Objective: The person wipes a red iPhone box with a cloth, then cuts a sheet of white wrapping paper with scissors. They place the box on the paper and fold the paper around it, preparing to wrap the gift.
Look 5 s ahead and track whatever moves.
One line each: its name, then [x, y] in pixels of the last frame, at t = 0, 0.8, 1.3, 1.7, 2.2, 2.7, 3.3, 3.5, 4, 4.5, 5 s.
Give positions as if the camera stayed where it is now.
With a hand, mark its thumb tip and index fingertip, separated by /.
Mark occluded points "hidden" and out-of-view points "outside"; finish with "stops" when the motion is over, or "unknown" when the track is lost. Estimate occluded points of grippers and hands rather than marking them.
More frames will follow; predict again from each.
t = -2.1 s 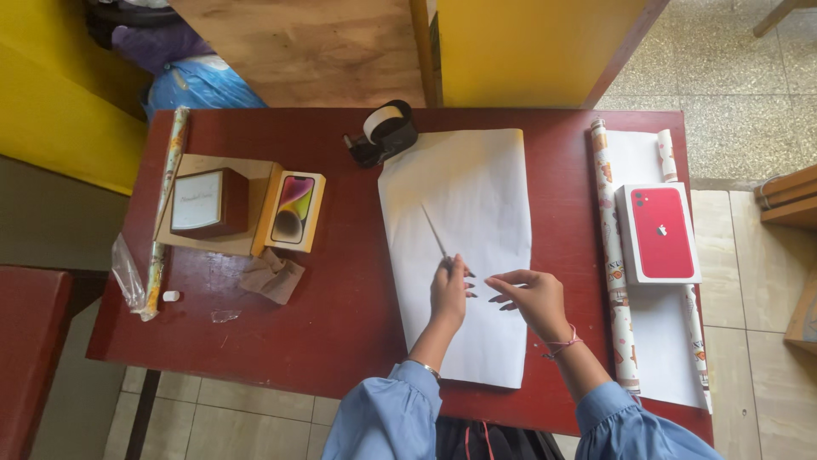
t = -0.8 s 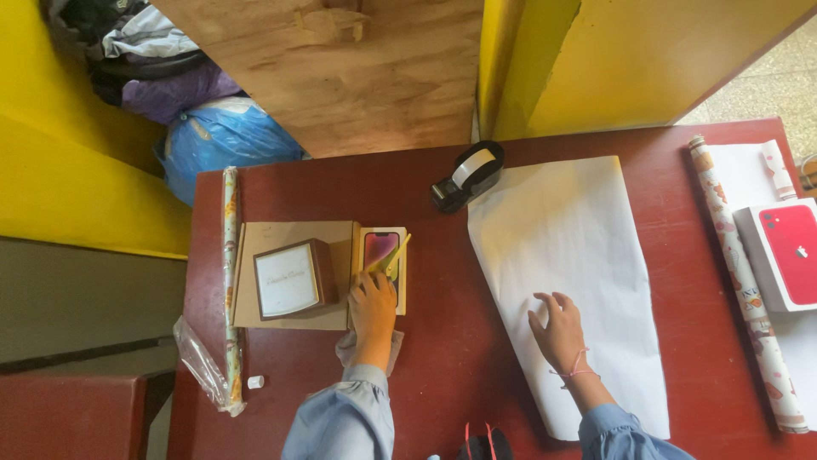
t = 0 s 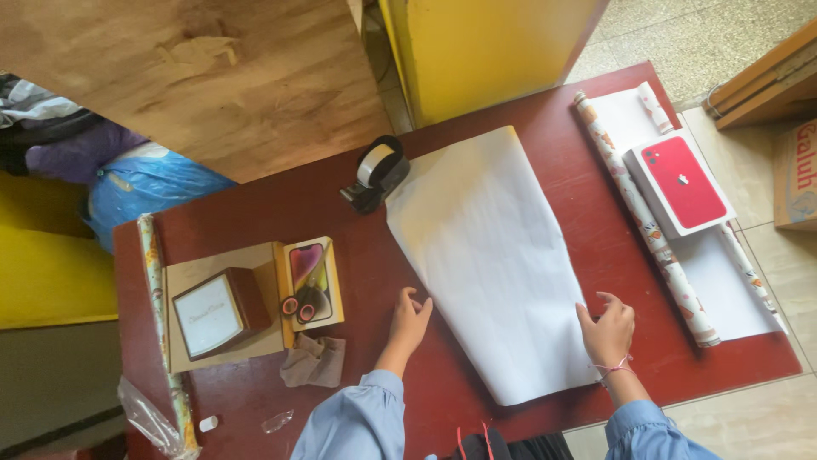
red iPhone box: [679, 183] [679, 183] [664, 187] [605, 222] [525, 290] [487, 329] [477, 340] stops
cut sheet of wrapping paper: [492, 266] [503, 269] [493, 273] [489, 266] [466, 240] [468, 258] [470, 256] [475, 257] stops
left hand: [428, 300]/[414, 290] [510, 305]/[502, 269] [451, 309]/[422, 308] [466, 312]/[458, 315] [447, 322]/[422, 325] [415, 343]/[396, 341] [410, 362]/[396, 363] [415, 362]/[400, 361] [410, 353]/[401, 347] [425, 347]/[414, 352] [426, 345]/[407, 342]
right hand: [579, 307]/[603, 295] [656, 245]/[713, 201] [650, 234]/[694, 197] [606, 269]/[623, 211] [549, 327]/[540, 262] [529, 352]/[503, 289] [522, 315]/[534, 283] [549, 310]/[567, 313] [564, 314]/[574, 312] [569, 309]/[584, 292] [499, 359]/[489, 288]

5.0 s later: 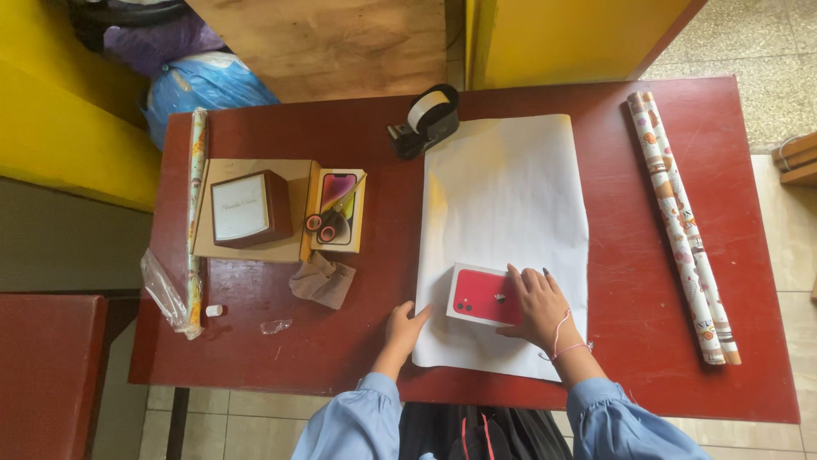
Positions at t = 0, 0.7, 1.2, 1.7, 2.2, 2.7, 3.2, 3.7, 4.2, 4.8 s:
red iPhone box: [493, 298] [504, 275] [491, 287] [486, 283] [483, 298] stops
cut sheet of wrapping paper: [503, 243] [502, 224] [508, 232] stops
black tape dispenser: [425, 121] [425, 121] [425, 121] [425, 121] [425, 121] [425, 121] [427, 113] [417, 112] [387, 111] [379, 110]
left hand: [431, 306]/[412, 301] [425, 306]/[414, 308] [432, 306]/[419, 323] [429, 298]/[417, 292] [421, 249]/[407, 216] [399, 196]/[395, 159] [407, 147]/[385, 125] [399, 144]/[381, 130] [376, 144]/[355, 137] [411, 217]/[397, 204]
right hand: [500, 332]/[509, 261] [481, 306]/[534, 292] [462, 306]/[532, 277] [464, 296]/[524, 261] [465, 275]/[493, 232] [456, 249]/[460, 215] [462, 249]/[464, 215] [465, 249]/[467, 216] [467, 246]/[472, 215] [473, 243]/[476, 217]

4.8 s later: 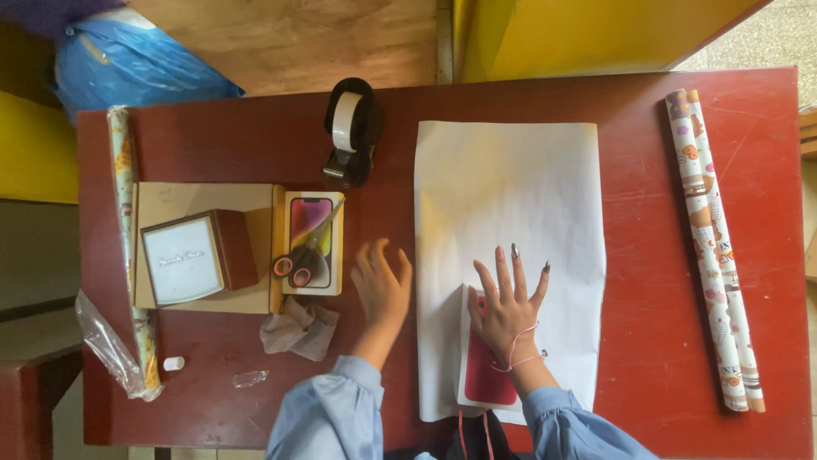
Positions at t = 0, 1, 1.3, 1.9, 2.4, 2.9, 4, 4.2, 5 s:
red iPhone box: [486, 355] [501, 333] [505, 335] [515, 333] [511, 332] [517, 326] [558, 344] [562, 353] [566, 375]
cut sheet of wrapping paper: [509, 240] [517, 251] [513, 253] [530, 257] [528, 258] [525, 254] [511, 278] [515, 282] [508, 294]
left hand: [401, 255]/[383, 240] [443, 343]/[429, 327] [446, 346]/[432, 316] [502, 356]/[502, 318] [476, 318]/[481, 291] [498, 328]/[491, 297] [403, 256]/[437, 235] [388, 258]/[404, 252] [405, 234]/[384, 193]
right hand: [474, 289]/[478, 263] [458, 355]/[530, 318] [462, 354]/[533, 320] [513, 347]/[532, 317] [478, 362]/[542, 324] [494, 356]/[550, 334] [565, 397]/[592, 330] [566, 408]/[592, 335] [597, 381]/[607, 361]

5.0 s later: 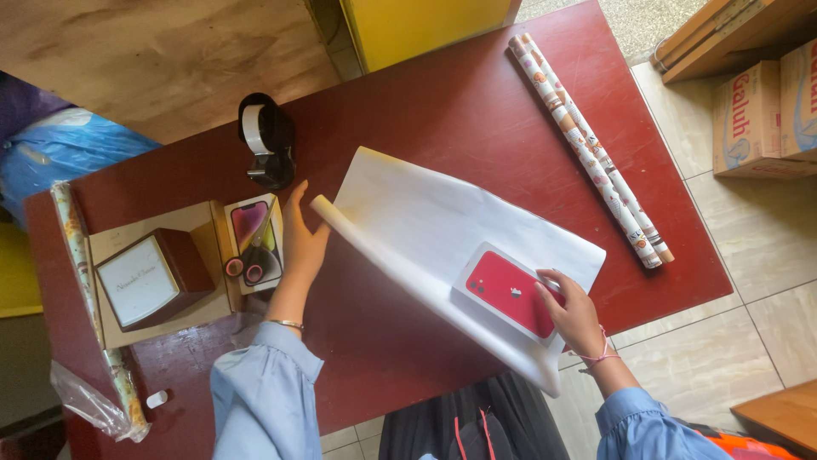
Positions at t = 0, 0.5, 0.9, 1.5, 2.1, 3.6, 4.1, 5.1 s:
red iPhone box: [508, 294] [513, 297] [508, 283] [502, 287] [501, 300] [508, 287] [516, 284] [514, 271]
cut sheet of wrapping paper: [449, 252] [450, 251] [455, 246] [454, 250] [443, 259] [459, 251] [469, 249] [450, 244]
left hand: [333, 214]/[305, 185] [332, 217]/[320, 207] [336, 212]/[320, 194] [318, 207]/[312, 208] [456, 315]/[439, 312] [479, 291]/[470, 286] [502, 298]/[464, 282] [409, 280]/[421, 272]
right hand: [533, 290]/[540, 272] [483, 338]/[487, 309] [513, 306]/[526, 278] [493, 316]/[514, 264] [504, 300]/[511, 265] [540, 347]/[539, 322] [559, 318]/[548, 305] [545, 309]/[539, 249]

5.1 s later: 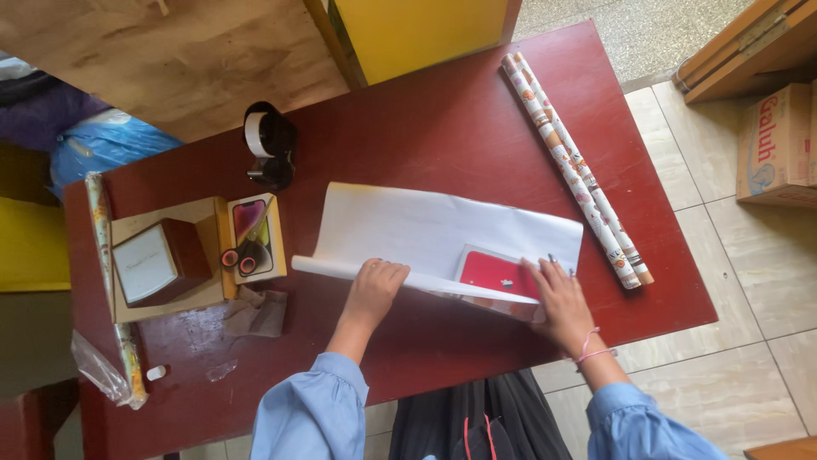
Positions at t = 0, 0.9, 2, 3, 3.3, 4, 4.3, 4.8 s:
red iPhone box: [500, 277] [507, 265] [516, 270] [500, 256] [496, 258] [505, 262] [507, 260] [505, 255]
left hand: [394, 276]/[406, 269] [329, 278]/[338, 273] [462, 289]/[467, 285] [445, 264]/[444, 266] [395, 266]/[406, 252] [312, 249]/[319, 255] [326, 263]/[320, 260] [333, 276]/[333, 266]
right hand: [529, 318]/[525, 258] [534, 284]/[526, 250] [536, 272]/[524, 249] [552, 271]/[536, 246] [539, 271]/[536, 249] [548, 275]/[544, 254] [555, 270]/[545, 252] [554, 266]/[543, 249]

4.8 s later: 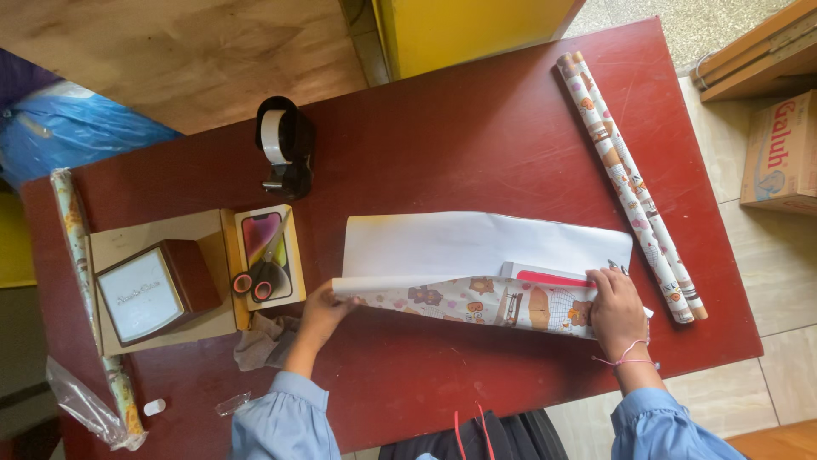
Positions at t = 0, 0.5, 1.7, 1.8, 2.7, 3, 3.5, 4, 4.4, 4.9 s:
red iPhone box: [549, 277] [551, 278] [580, 283] [587, 288] [612, 293] [616, 291] [604, 291] hidden hidden hidden
cut sheet of wrapping paper: [483, 271] [484, 273] [482, 281] [485, 281] [495, 281] [499, 279] [499, 292] [495, 290] [488, 288] [488, 288]
left hand: [357, 298]/[355, 286] [355, 288]/[341, 266] [567, 299]/[568, 273] [570, 297]/[567, 273] [587, 291]/[579, 277] [588, 287]/[581, 275] [584, 289]/[570, 247] [557, 285]/[565, 279] [555, 287]/[565, 283] [551, 291]/[562, 279]
right hand: [603, 292]/[593, 274] [593, 294]/[591, 273] [609, 290]/[626, 299] [614, 294]/[635, 311] [591, 260]/[605, 240] [598, 262]/[596, 250] [609, 296]/[602, 280] [624, 293]/[608, 276] [623, 306]/[611, 279] [642, 305]/[634, 286]

